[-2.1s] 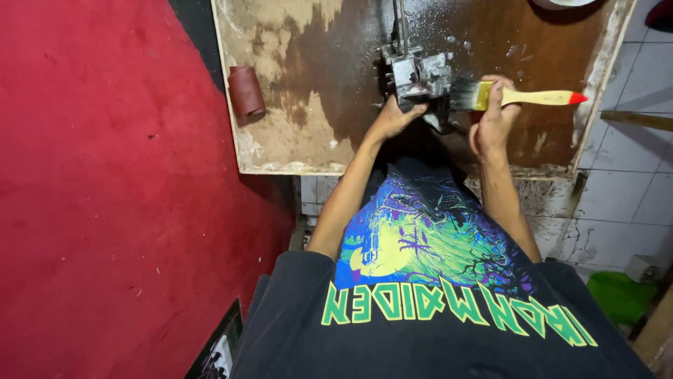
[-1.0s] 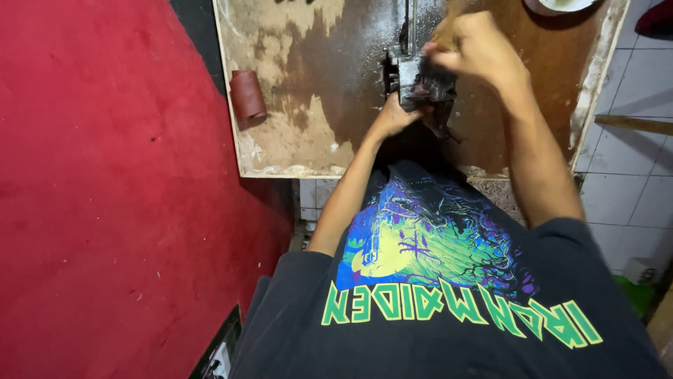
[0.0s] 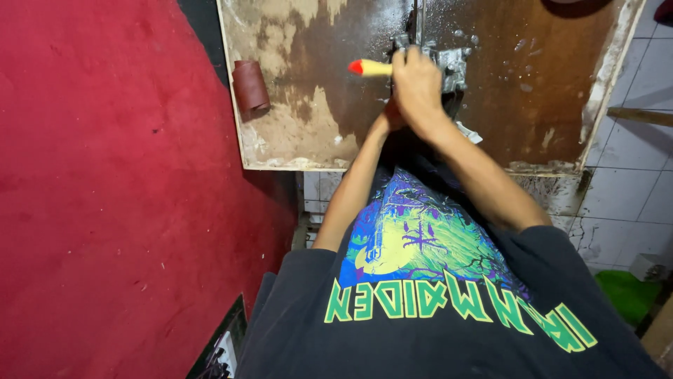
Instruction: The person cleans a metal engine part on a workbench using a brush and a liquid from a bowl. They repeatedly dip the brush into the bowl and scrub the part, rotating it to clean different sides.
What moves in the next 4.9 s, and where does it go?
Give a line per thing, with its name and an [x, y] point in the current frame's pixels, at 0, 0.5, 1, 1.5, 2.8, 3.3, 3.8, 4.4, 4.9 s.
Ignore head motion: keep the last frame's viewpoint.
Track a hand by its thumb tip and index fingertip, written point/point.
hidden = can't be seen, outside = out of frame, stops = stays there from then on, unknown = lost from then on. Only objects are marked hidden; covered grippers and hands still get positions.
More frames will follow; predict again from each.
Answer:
silver metal engine casing with long studs: [440, 74] [431, 75] [439, 72] [438, 69] [430, 73] [425, 76] [427, 78] [426, 71] [425, 68]
yellow paintbrush with red tip: [390, 69] [383, 87] [396, 28] [399, 32] hidden [458, 127] [429, 136] [401, 130] [412, 133]
left hand: [421, 100]/[420, 81] [404, 88]/[413, 80] [428, 105]/[424, 78] [436, 103]/[428, 72] [435, 101]/[435, 87] [427, 104]/[427, 89] [402, 78]/[407, 72] [406, 79]/[411, 67] [395, 69]/[402, 58]
right hand: [404, 68]/[405, 59] [398, 79]/[397, 72] [408, 36]/[408, 31] [413, 33]/[414, 32] unknown

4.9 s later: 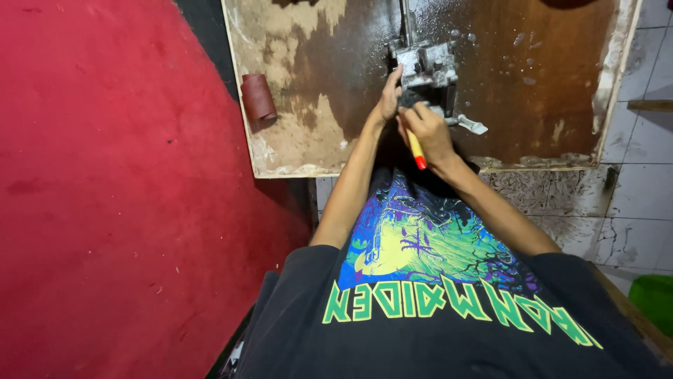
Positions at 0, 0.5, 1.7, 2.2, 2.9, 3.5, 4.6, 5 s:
yellow paintbrush with red tip: [412, 133] [417, 101] [409, 102] [460, 141] [458, 130] [499, 108] [483, 120] [472, 127]
left hand: [397, 75]/[403, 65] [407, 79]/[420, 74] [398, 65]/[421, 64] [415, 70]/[418, 69] [414, 69]/[415, 65] [412, 69]/[417, 61] [413, 78]/[417, 65] [412, 75]/[418, 64]
right hand: [403, 115]/[407, 112] [410, 92]/[415, 89] [407, 91]/[411, 88] [450, 131]/[453, 126] [445, 119]/[446, 115] [461, 100]/[462, 95] [463, 105]/[467, 102] [459, 111]/[464, 107]

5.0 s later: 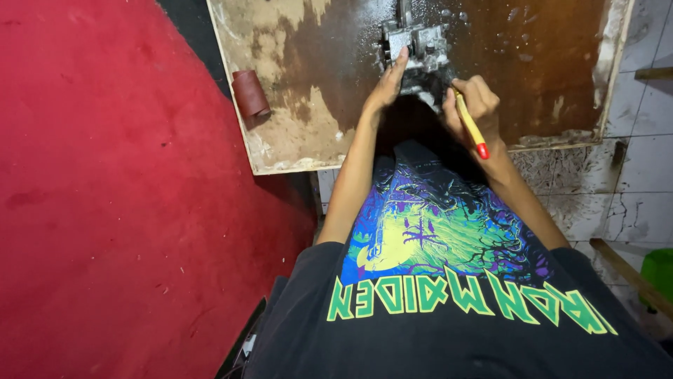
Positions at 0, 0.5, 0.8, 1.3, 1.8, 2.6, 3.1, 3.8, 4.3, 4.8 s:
silver metal engine casing with long studs: [419, 57] [415, 57] [412, 58] [403, 50] stops
yellow paintbrush with red tip: [463, 112] [415, 119] [441, 121] [428, 91] [454, 83] [451, 69] [451, 67] [432, 99] [436, 92] [528, 66]
left hand: [401, 58]/[407, 45] [399, 55]/[402, 47] [396, 50]/[405, 44] [390, 55]/[411, 55] [392, 59]/[409, 60] [393, 60]/[407, 61] [397, 55]/[417, 70] [395, 56]/[405, 52] [399, 57]/[415, 62] [398, 61]/[411, 65]
right hand: [448, 95]/[453, 91] [416, 101]/[422, 99] [431, 112]/[440, 107] [421, 75]/[425, 59] [431, 76]/[435, 69] [425, 70]/[427, 63] [430, 69]/[431, 59] [425, 87]/[431, 77] [429, 77]/[435, 70] [503, 48]/[507, 53]

